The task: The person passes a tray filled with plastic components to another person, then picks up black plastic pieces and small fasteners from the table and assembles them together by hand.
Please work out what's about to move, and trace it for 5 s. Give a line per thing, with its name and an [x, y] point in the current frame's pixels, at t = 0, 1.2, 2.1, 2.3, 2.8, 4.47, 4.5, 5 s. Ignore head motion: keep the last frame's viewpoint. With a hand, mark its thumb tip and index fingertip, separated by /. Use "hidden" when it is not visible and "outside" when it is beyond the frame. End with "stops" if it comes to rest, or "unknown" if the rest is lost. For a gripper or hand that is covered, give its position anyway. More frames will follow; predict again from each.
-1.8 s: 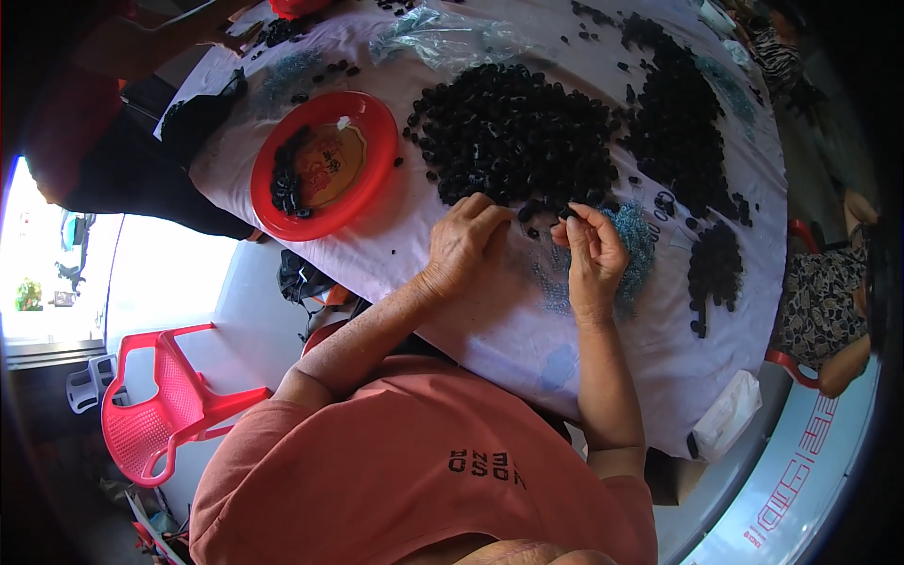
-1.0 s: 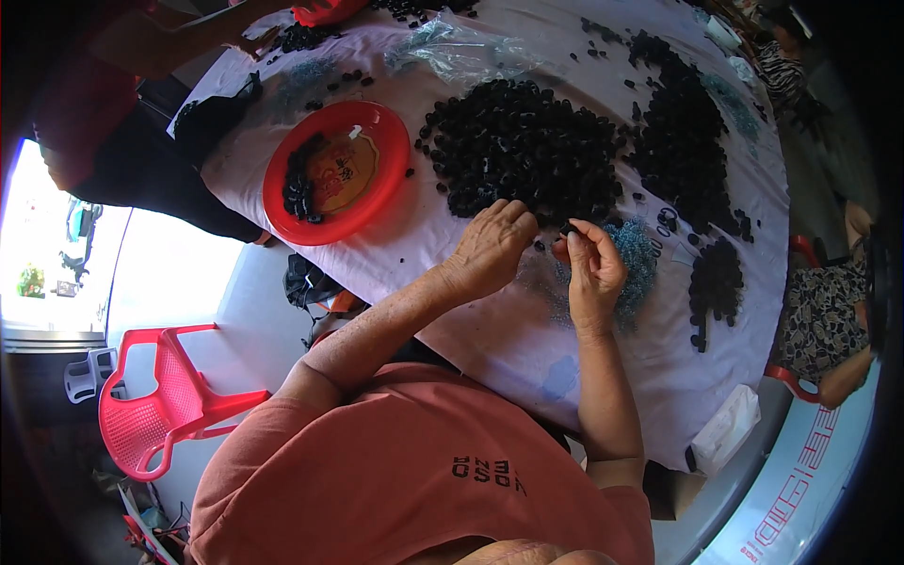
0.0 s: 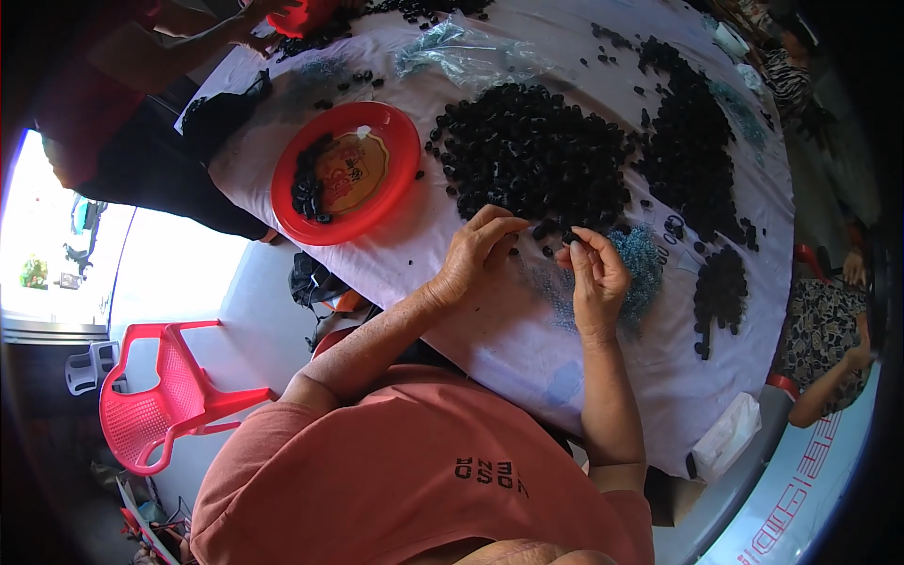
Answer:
small black plastic piece: [571, 236] [569, 236] [562, 236] [556, 239] [543, 245] [562, 240] stops
left hand: [510, 239]/[523, 227] [510, 241]/[522, 223] [513, 246]/[516, 235] [517, 247]/[520, 236] [518, 252]/[523, 241] [510, 238]/[512, 232] [508, 236]/[510, 231] [508, 256]/[516, 247]
right hand: [573, 245]/[572, 230] [574, 246]/[570, 231] [569, 244]/[565, 228] [563, 246]/[559, 231] [549, 253]/[544, 238] [561, 249]/[559, 236] stops

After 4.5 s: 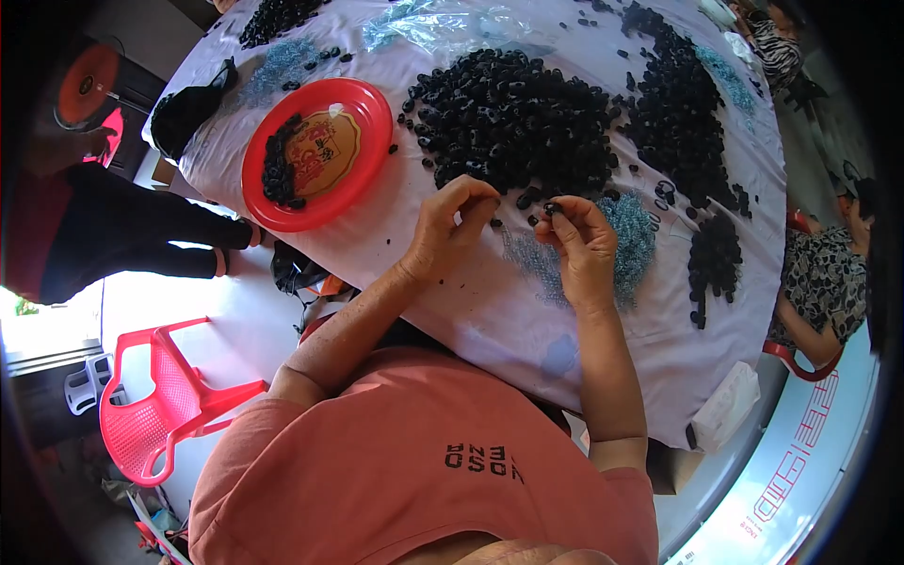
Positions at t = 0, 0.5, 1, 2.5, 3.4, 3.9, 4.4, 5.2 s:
small black plastic piece: [551, 209] [548, 209] [545, 209] [559, 205] [546, 211] [537, 220] [526, 218] [522, 222]
small black plastic piece: [496, 223] [498, 224] hidden [489, 221] [479, 227] [513, 215] [517, 220] [518, 225]
left hand: [490, 207]/[492, 202] [492, 227]/[500, 218] [489, 226]/[501, 214] [481, 222]/[490, 215] [472, 231]/[479, 219] [509, 222]/[510, 210] stops
right hand: [553, 216]/[551, 203] [550, 216]/[549, 204] [548, 218]/[545, 204] [565, 211]/[562, 197] [550, 217]/[546, 204] [544, 220]/[541, 214] [539, 221]/[532, 214] [531, 224]/[526, 219]

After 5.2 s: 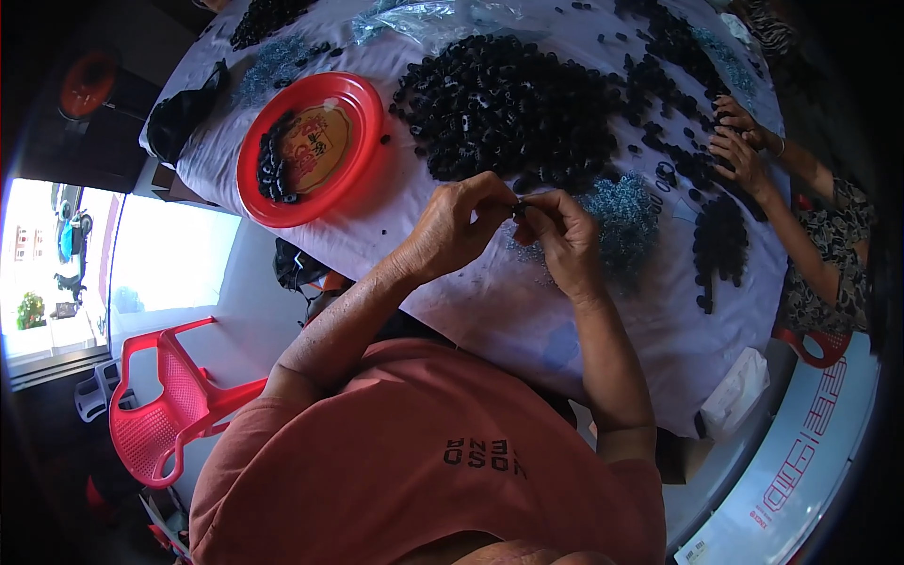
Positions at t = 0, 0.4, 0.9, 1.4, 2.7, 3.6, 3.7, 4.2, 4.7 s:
small black plastic piece: [518, 208] [521, 211] [520, 211] [522, 208] [523, 221] [529, 230] stops
small black plastic piece: [514, 210] [517, 214] [516, 214] [517, 210] [520, 223] [526, 232] stops
left hand: [505, 209]/[506, 201] [505, 210]/[509, 206] [505, 212]/[508, 206] [508, 216]/[508, 192] [527, 246]/[533, 199] [537, 262]/[536, 215] stops
right hand: [529, 210]/[522, 205] [530, 212]/[523, 208] [527, 211]/[521, 210] [535, 206]/[525, 202] [533, 209]/[537, 192] [537, 222]/[532, 200] [538, 225]/[532, 202] [542, 222]/[536, 198] [533, 223]/[530, 199]

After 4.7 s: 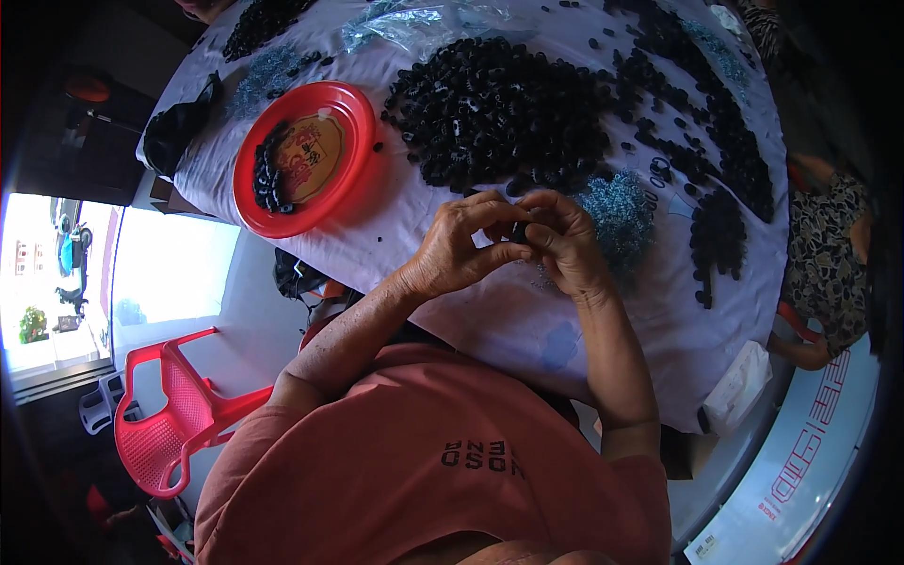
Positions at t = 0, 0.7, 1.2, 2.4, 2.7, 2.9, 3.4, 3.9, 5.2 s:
small black plastic piece: [518, 232] [384, 151] hidden [342, 160] stops
small black plastic piece: [516, 233] [384, 151] hidden hidden hidden hidden hidden hidden hidden
small black plastic piece: hidden [470, 195] [470, 195] [477, 203] [477, 205] [480, 206] [480, 213] [471, 199] [467, 191]
left hand: [529, 260]/[525, 219] [400, 161]/[383, 144] [366, 157]/[364, 145] [465, 211]/[469, 198] [466, 212]/[470, 200] [468, 213]/[470, 201] [470, 221]/[473, 207] [457, 213]/[461, 195] [454, 204]/[463, 187]
right hand: [526, 225]/[522, 201] [559, 194]/[546, 181] [555, 197]/[552, 178] [538, 209]/[531, 199] [531, 203]/[529, 199] [531, 203]/[528, 202] [521, 202]/[516, 196] [506, 202]/[497, 191] [523, 199]/[514, 190]

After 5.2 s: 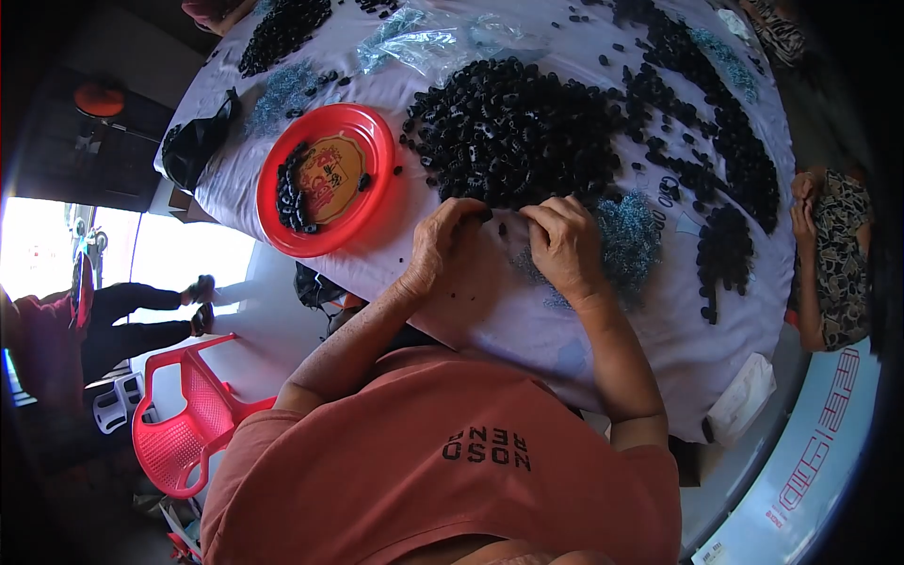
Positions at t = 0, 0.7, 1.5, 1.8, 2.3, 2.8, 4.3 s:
right hand: [538, 221]/[529, 213] [513, 234]/[504, 207] [506, 239]/[505, 228] [507, 236]/[504, 222] [514, 233]/[505, 217] [513, 229]/[509, 215] [676, 553]/[699, 501]

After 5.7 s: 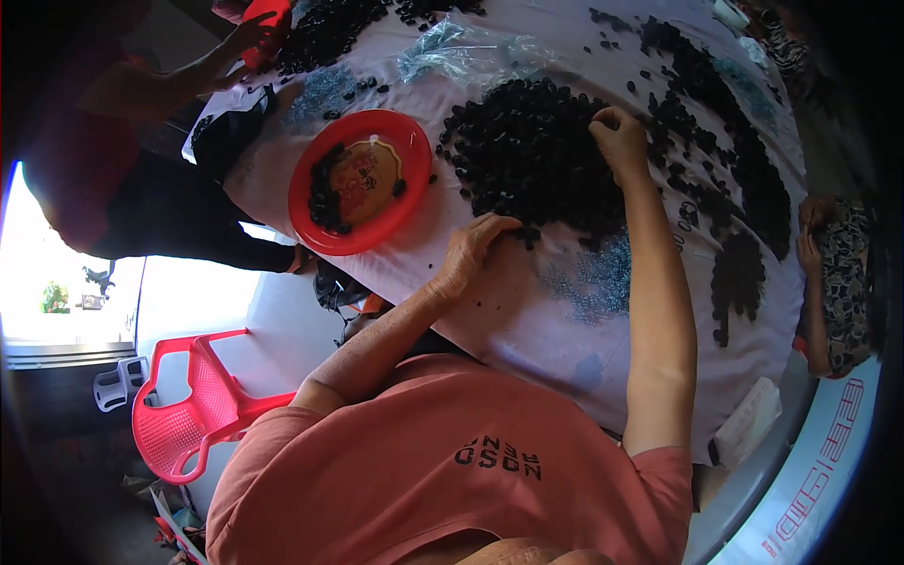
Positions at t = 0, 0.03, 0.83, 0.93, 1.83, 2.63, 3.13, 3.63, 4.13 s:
small black plastic piece: hidden hidden hidden hidden [530, 251] [520, 255] [520, 255] [516, 260] [516, 238]
small black plastic piece: hidden hidden hidden hidden hidden [576, 163] [543, 236] [539, 243] [534, 233]
left hand: [501, 246]/[517, 225] [502, 245]/[518, 225] [501, 242]/[517, 224] [500, 242]/[517, 223] [509, 261]/[532, 241] [515, 249]/[528, 244] [509, 247]/[518, 237] [513, 266]/[522, 250] [506, 249]/[510, 229]
right hand: [592, 126]/[593, 123] [591, 124]/[591, 121] [541, 161]/[532, 156] [548, 180]/[540, 180] [577, 203]/[574, 203] [580, 163]/[577, 157] [551, 231]/[554, 228] [542, 246]/[542, 243] [539, 247]/[540, 233]

